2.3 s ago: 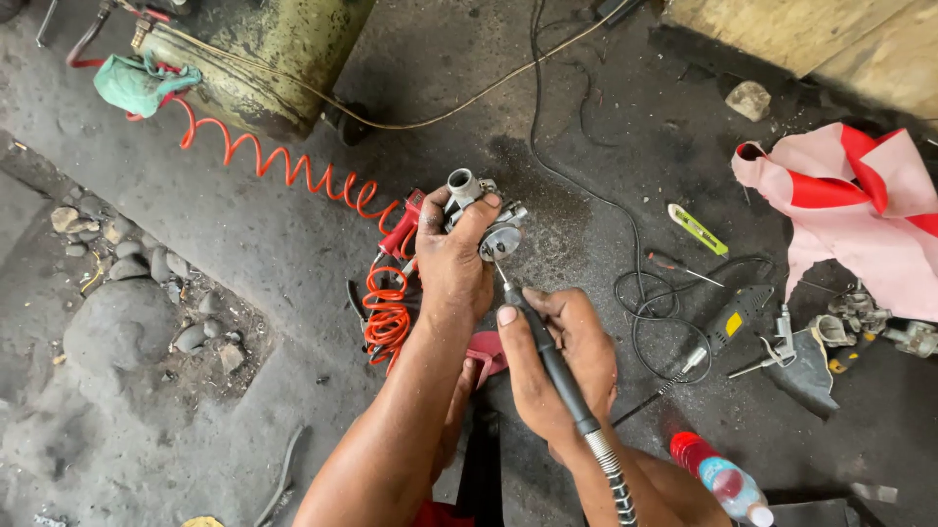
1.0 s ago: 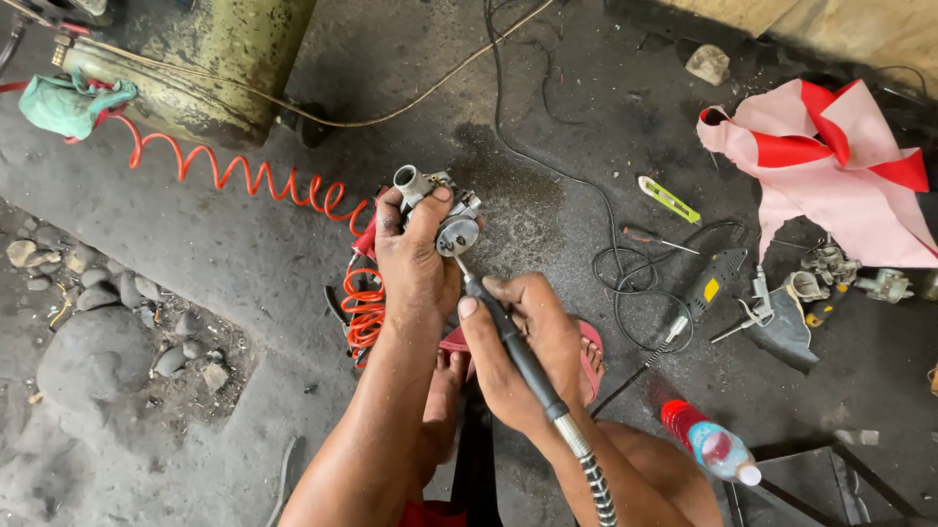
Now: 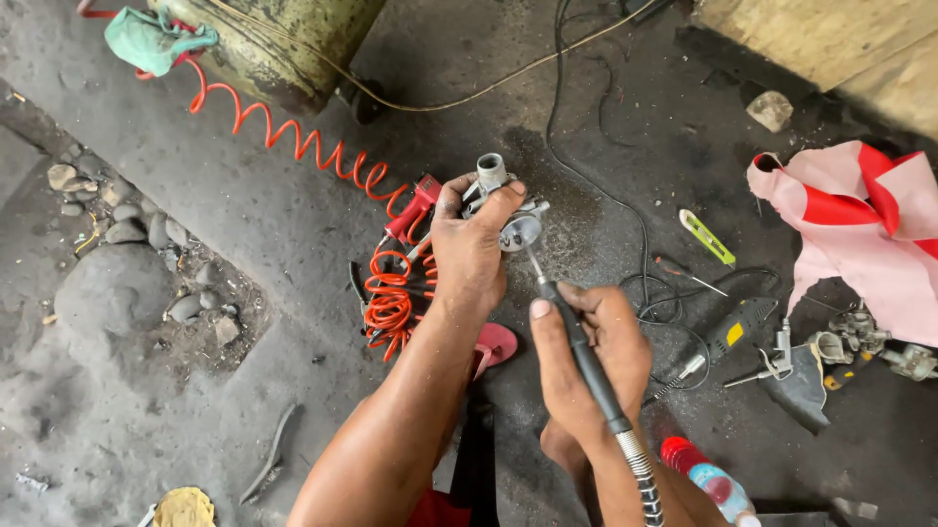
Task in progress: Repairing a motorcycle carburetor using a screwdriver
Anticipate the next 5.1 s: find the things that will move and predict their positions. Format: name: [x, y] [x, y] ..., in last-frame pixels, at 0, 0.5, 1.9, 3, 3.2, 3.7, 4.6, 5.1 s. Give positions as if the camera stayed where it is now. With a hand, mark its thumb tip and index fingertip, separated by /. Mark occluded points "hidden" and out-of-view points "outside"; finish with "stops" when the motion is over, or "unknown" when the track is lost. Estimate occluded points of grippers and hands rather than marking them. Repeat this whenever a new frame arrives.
gray rotary tool handpiece with flexible shaft: [585, 359] [588, 351] [597, 366] [594, 353] [597, 352] [601, 353] [622, 355] [577, 381]
left hand: [518, 184]/[490, 181] [525, 188]/[492, 184] [506, 183]/[484, 191] [534, 199]/[507, 197] [536, 199]/[508, 197] [533, 200]/[506, 196] [458, 178]/[490, 182] [462, 201]/[518, 190]
right hand: [544, 307]/[562, 297] [545, 300]/[565, 295] [555, 308]/[570, 308] [555, 298]/[571, 300] [556, 298]/[574, 302] [559, 299]/[576, 303] [587, 298]/[613, 300] [537, 324]/[561, 317]

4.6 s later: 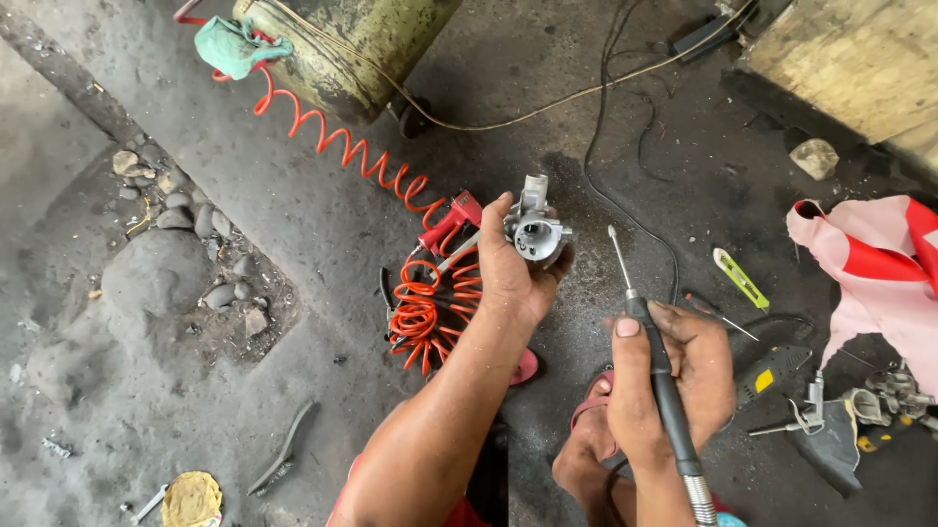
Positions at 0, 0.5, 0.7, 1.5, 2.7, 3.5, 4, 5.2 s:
silver metal carburetor: [535, 225] [553, 237] stops
gray rotary tool handpiece with flexible shaft: [663, 384] [614, 405] [610, 397] [599, 373] [601, 372] [600, 376] [602, 376] [614, 375]
left hand: [507, 198]/[536, 204] [506, 220]/[562, 214] [501, 218]/[549, 216] [504, 209]/[541, 229] [504, 212]/[541, 228] [503, 214]/[537, 226] stops
right hand: [630, 324]/[657, 328] [579, 345]/[603, 340] [577, 342]/[597, 337] [576, 321]/[581, 322] [583, 318]/[590, 321] [578, 318]/[588, 326] [572, 320]/[578, 323] [583, 321]/[599, 322]

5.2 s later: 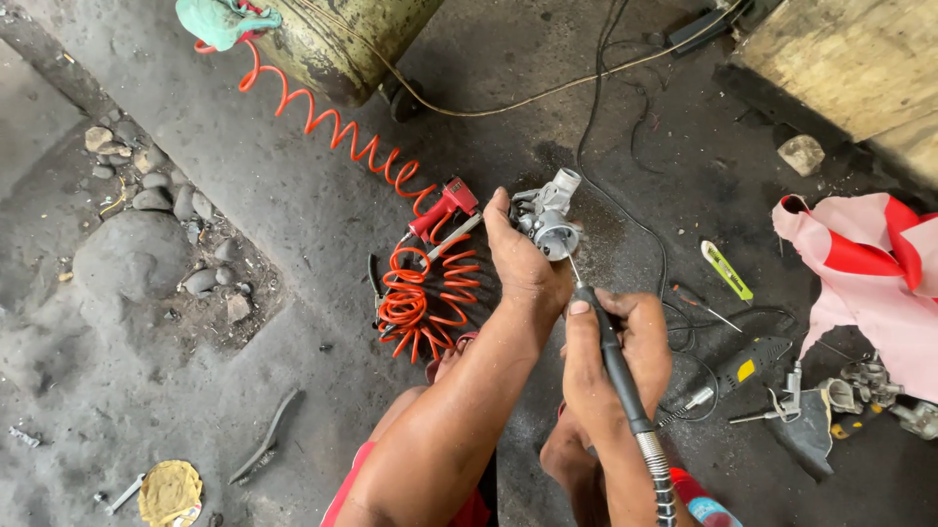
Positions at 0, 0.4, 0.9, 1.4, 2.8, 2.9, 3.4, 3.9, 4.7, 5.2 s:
gray rotary tool handpiece with flexible shaft: [613, 359] [612, 364] [612, 363] [634, 386] [612, 357] [609, 359] [605, 359] [608, 361] [598, 368] [597, 366]
left hand: [499, 193]/[534, 205] [499, 192]/[529, 201] [500, 192]/[534, 205] [533, 162]/[536, 189] [567, 174]/[555, 199] [567, 174]/[553, 200] [555, 177]/[544, 201] [546, 174]/[540, 194] [536, 177]/[537, 183] [527, 178]/[532, 179]
right hand: [582, 305]/[598, 306] [580, 309]/[598, 306] [581, 309]/[600, 308] [602, 328]/[625, 320] [582, 304]/[589, 305] [583, 306]/[589, 308] [585, 307]/[590, 308] [577, 309]/[590, 312] [569, 319]/[584, 315] [569, 314]/[582, 311]

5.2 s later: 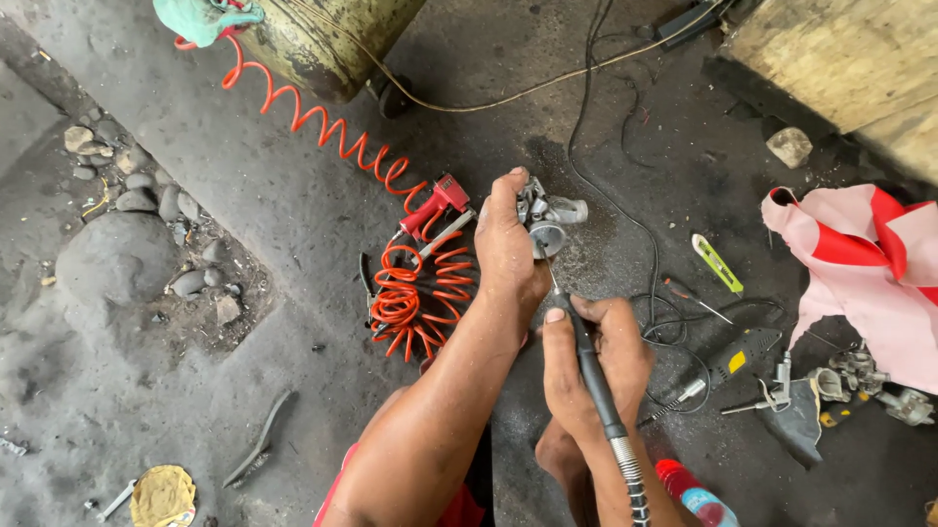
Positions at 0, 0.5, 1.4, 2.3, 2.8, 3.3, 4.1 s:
silver metal carburetor: [542, 217] [535, 214] [529, 208] [531, 210] [531, 210] [510, 203] [493, 202]
gray rotary tool handpiece with flexible shaft: [589, 365] [582, 360] [574, 366] [579, 366] [573, 364] [638, 368] [577, 373]
left hand: [517, 175]/[521, 176] [495, 178]/[516, 201] [481, 188]/[516, 197] [483, 183]/[508, 192] [485, 185]/[512, 192] [456, 179]/[500, 178] [444, 175]/[479, 175]
right hand: [560, 312]/[573, 309] [556, 310]/[572, 311] [546, 315]/[562, 313] [551, 314]/[568, 312] [544, 314]/[565, 314] [618, 314]/[638, 312] [547, 326]/[569, 320]

